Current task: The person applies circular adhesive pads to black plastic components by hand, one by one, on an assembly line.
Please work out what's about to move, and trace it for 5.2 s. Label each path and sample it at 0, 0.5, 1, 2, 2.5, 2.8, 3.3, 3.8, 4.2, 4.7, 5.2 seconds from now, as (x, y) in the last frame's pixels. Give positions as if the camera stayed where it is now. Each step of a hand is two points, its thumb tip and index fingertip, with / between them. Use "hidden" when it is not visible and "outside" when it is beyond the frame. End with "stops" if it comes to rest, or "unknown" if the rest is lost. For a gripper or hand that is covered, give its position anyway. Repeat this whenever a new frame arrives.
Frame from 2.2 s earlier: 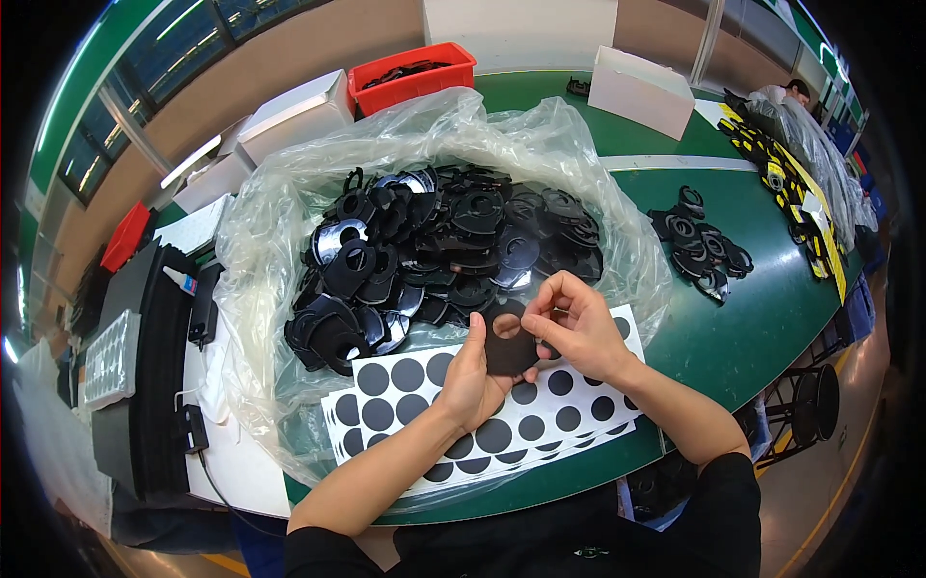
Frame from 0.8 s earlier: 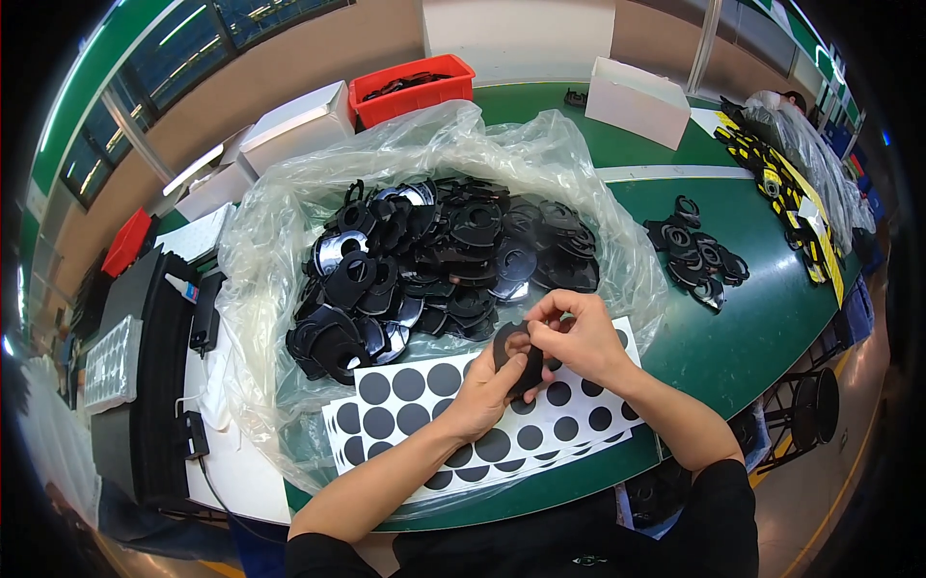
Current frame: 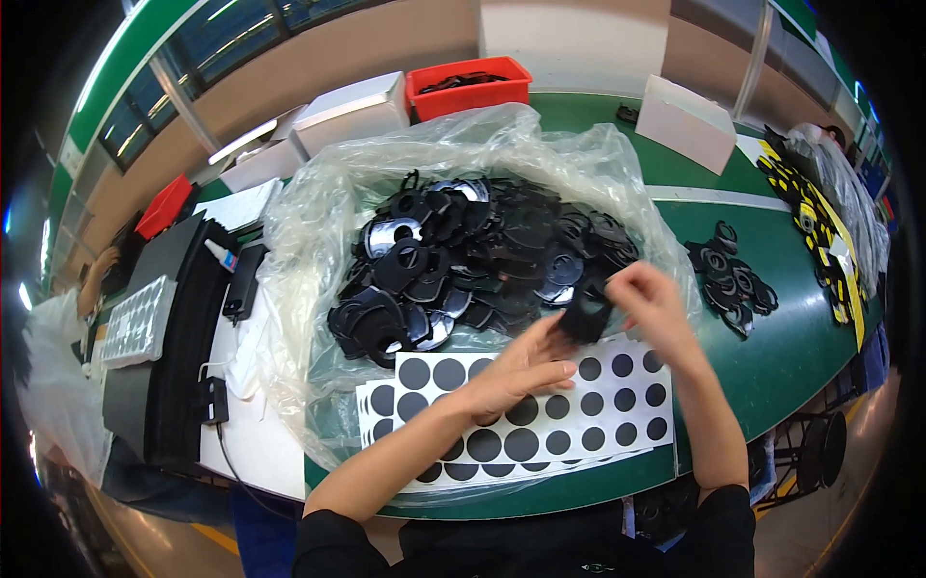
black plastic component with round hole: (586, 314) (650, 271) (703, 232) stops
black plastic component with round hole: hidden hidden (491, 301) (531, 336) (549, 368) (537, 353) (537, 352) (536, 351) (539, 353) (538, 353) (534, 347)
black adhesive ring pad: hidden hidden hidden (602, 317) (548, 329) (546, 332) (537, 335) (536, 335) (534, 334) stops
left hand: (569, 368)/(569, 319) (377, 344)/(399, 322) (482, 288)/(494, 279) (513, 318)/(545, 306) (508, 313)/(560, 324) (507, 313)/(560, 329) (500, 310)/(558, 341) (500, 310)/(554, 342) (527, 322)/(557, 341) (536, 348)/(551, 341) (533, 343)/(544, 334)
right hand: (617, 285)/(616, 286) (665, 269)/(669, 249) (538, 429)/(534, 394) (610, 317)/(612, 290) (572, 330)/(580, 302) (571, 328)/(578, 303) (558, 340)/(571, 317) (558, 339)/(568, 322) (557, 340)/(569, 323) (554, 341)/(566, 326) (563, 341)/(563, 320)

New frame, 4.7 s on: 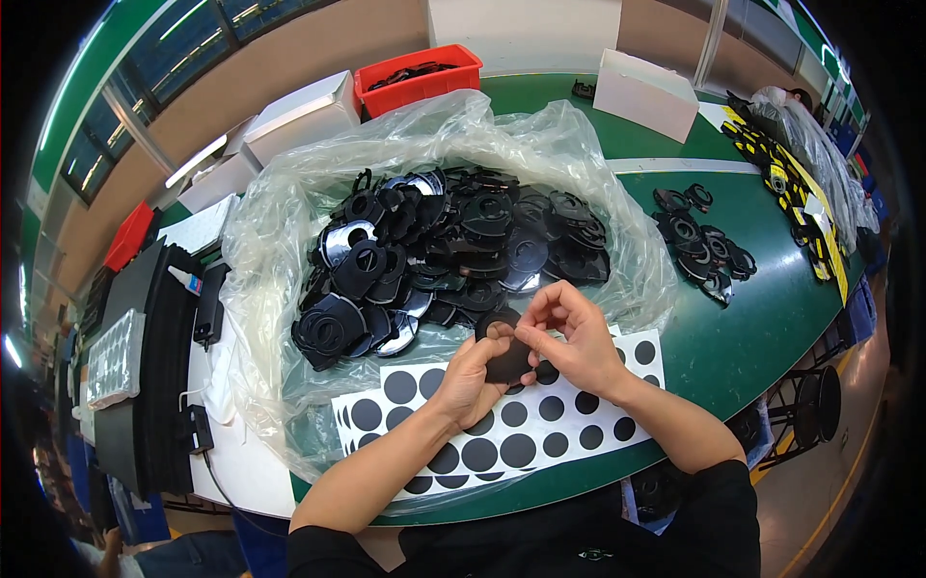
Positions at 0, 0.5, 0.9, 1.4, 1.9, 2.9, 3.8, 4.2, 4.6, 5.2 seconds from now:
black plastic component with round hole: (503, 348) (499, 344) (513, 352) (523, 351) (521, 343) (660, 190) stops
black plastic component with round hole: hidden hidden hidden hidden hidden (469, 307) (487, 329) (504, 339) stops
black adhesive ring pad: (499, 327) (494, 325) (509, 335) (521, 337) hidden hidden hidden hidden hidden hidden
white sheet of black circular pads: (524, 407) (524, 407) (524, 407) (524, 407) (524, 407) (543, 401) stops
left hand: (505, 340)/(521, 331) (502, 334)/(512, 324) (520, 344)/(531, 334) (545, 381)/(543, 353) (530, 362)/(533, 327) (429, 290)/(475, 270) (443, 305)/(497, 303) (459, 307)/(514, 321) (460, 306)/(511, 321) (498, 328)/(510, 321)
right hand: (523, 331)/(534, 314) (532, 331)/(528, 310) (533, 324)/(525, 320) (515, 339)/(547, 326) (547, 307)/(552, 304) (528, 389)/(532, 352) (522, 431)/(513, 404) (523, 322)/(535, 300) (522, 321)/(536, 303) (518, 323)/(536, 310)

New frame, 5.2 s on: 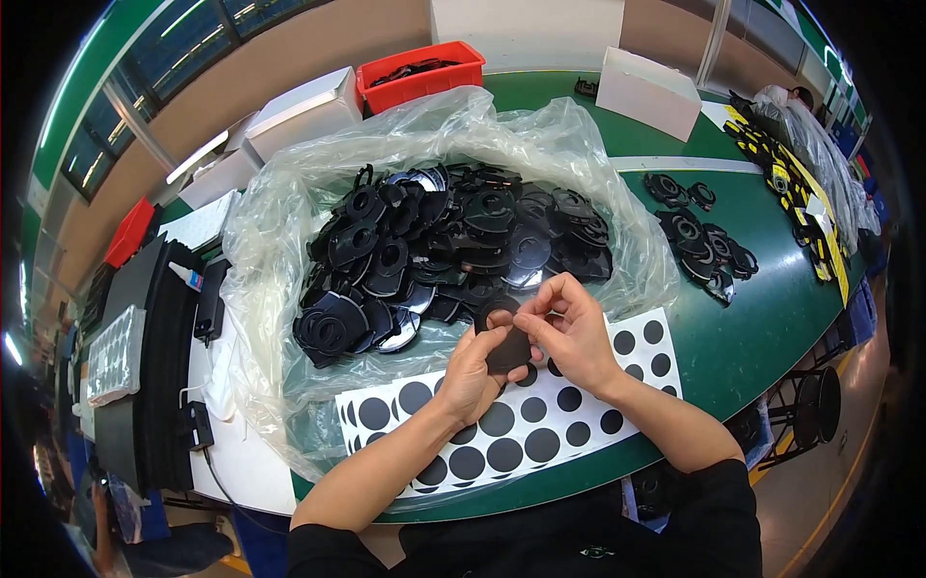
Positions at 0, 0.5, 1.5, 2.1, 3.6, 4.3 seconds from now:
black plastic component with round hole: hidden hidden hidden hidden (491, 337) (510, 339)
black adhesive ring pad: (499, 316) (495, 318) (519, 332) (520, 332) hidden hidden
left hand: (500, 325)/(512, 318) (499, 329)/(510, 321) (539, 357)/(546, 336) (545, 371)/(540, 332) (478, 289)/(507, 318) (464, 304)/(528, 313)
right hand: (521, 320)/(539, 307) (519, 323)/(534, 313) (533, 315)/(544, 316) (541, 327)/(553, 319) (507, 429)/(501, 404) (539, 314)/(564, 305)

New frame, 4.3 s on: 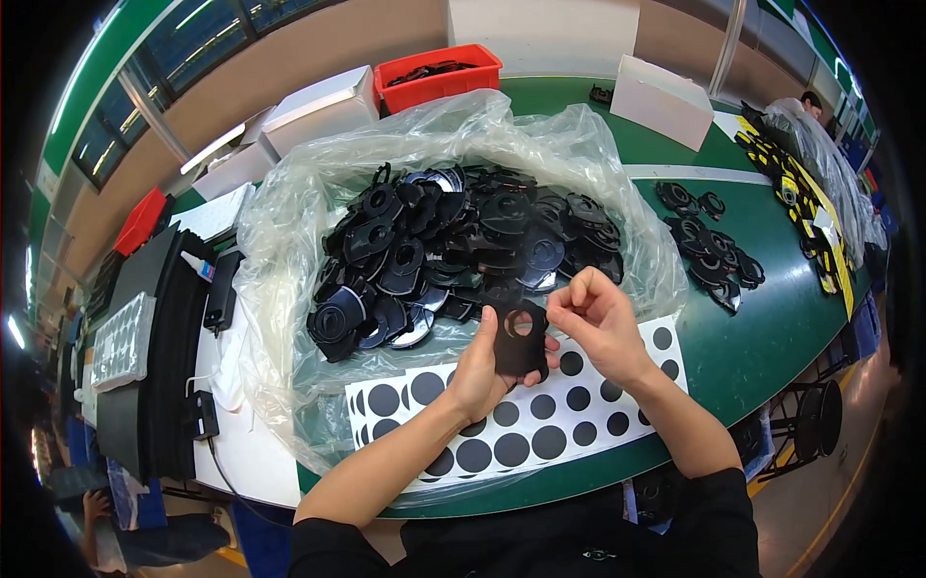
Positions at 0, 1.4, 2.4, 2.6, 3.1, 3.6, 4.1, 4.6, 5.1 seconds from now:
black plastic component with round hole: hidden hidden hidden hidden hidden hidden (342, 328) (511, 335) (519, 339)
left hand: (478, 303)/(540, 315) (514, 325)/(531, 324) (524, 330)/(534, 324) (532, 338)/(538, 323) (549, 373)/(543, 325) (387, 327)/(369, 284) (338, 319)/(326, 301) (478, 292)/(512, 331) (480, 307)/(535, 314)
right hand: (551, 315)/(576, 307) (537, 318)/(560, 314) (540, 319)/(535, 309) (540, 315)/(543, 315) (549, 336)/(560, 325) (723, 212)/(730, 201) (552, 451)/(544, 426) (548, 452)/(542, 431) (586, 411)/(586, 378)

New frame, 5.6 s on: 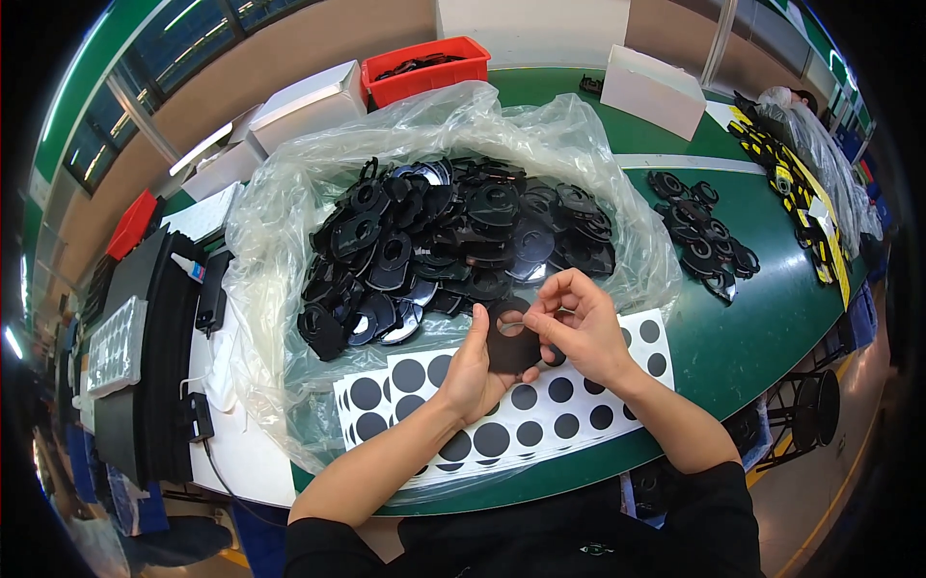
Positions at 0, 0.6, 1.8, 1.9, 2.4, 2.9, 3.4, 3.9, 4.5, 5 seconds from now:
black plastic component with round hole: (512, 337) (511, 337) (520, 343) (523, 341) (525, 343) (711, 199) (696, 231) stops
black plastic component with round hole: hidden hidden hidden hidden hidden hidden (325, 313) (487, 359) (509, 324) (510, 330)
black adhesive ring pad: (511, 316) (508, 319) (517, 328) (520, 330) (523, 333) hidden hidden hidden hidden hidden
left hand: (474, 302)/(523, 318) (471, 302)/(530, 320) (532, 338)/(539, 324) (545, 353)/(545, 330) (553, 373)/(542, 335) (387, 295)/(344, 303) (337, 324)/(298, 302) (490, 338)/(474, 341) (469, 299)/(519, 305) (469, 298)/(525, 309)
right hand: (531, 319)/(544, 296) (529, 319)/(543, 304) (538, 315)/(533, 313) (535, 315)/(540, 314) (538, 335)/(556, 320) (721, 199)/(719, 193) (502, 406)/(500, 385) (508, 456)/(497, 426) (511, 463)/(504, 443) (542, 311)/(547, 283)

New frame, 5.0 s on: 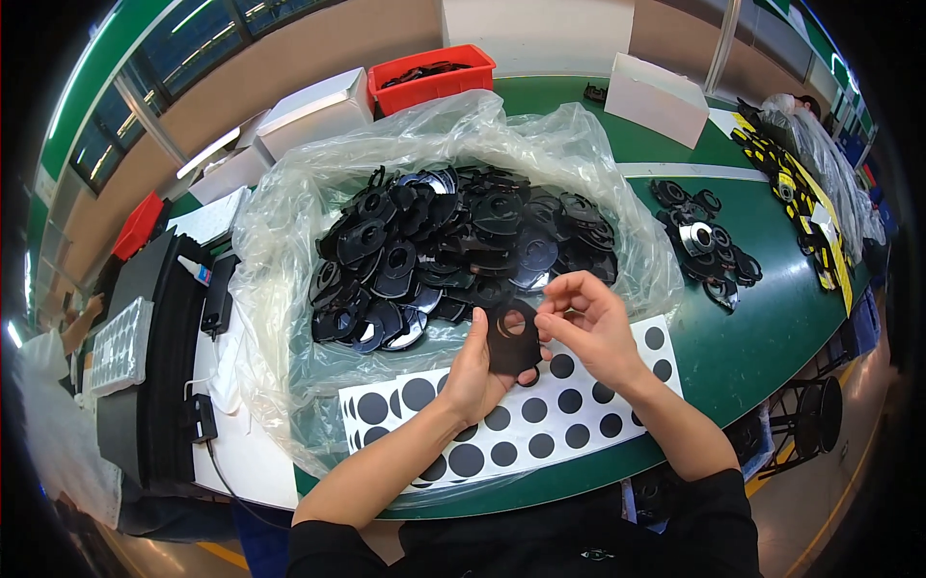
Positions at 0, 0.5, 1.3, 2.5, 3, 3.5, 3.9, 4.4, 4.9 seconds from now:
bunch of black plastic components: (576, 240) (576, 240) (576, 240) (576, 240) (576, 240) (561, 241) (541, 228) (443, 247) (443, 252)
left hand: (472, 306)/(527, 317) (473, 306)/(524, 323) (510, 329)/(523, 320) (547, 365)/(540, 334) (549, 359)/(544, 316) (555, 367)/(560, 333) (563, 364)/(570, 335) (544, 344)/(552, 321) (446, 289)/(444, 258)
right hand: (543, 320)/(548, 292) (532, 318)/(543, 305) (528, 326)/(541, 312) (520, 336)/(553, 325) (623, 247)/(622, 250) (569, 288)/(559, 207) (577, 228)/(556, 196) (420, 279)/(407, 264) (506, 219)/(494, 202)

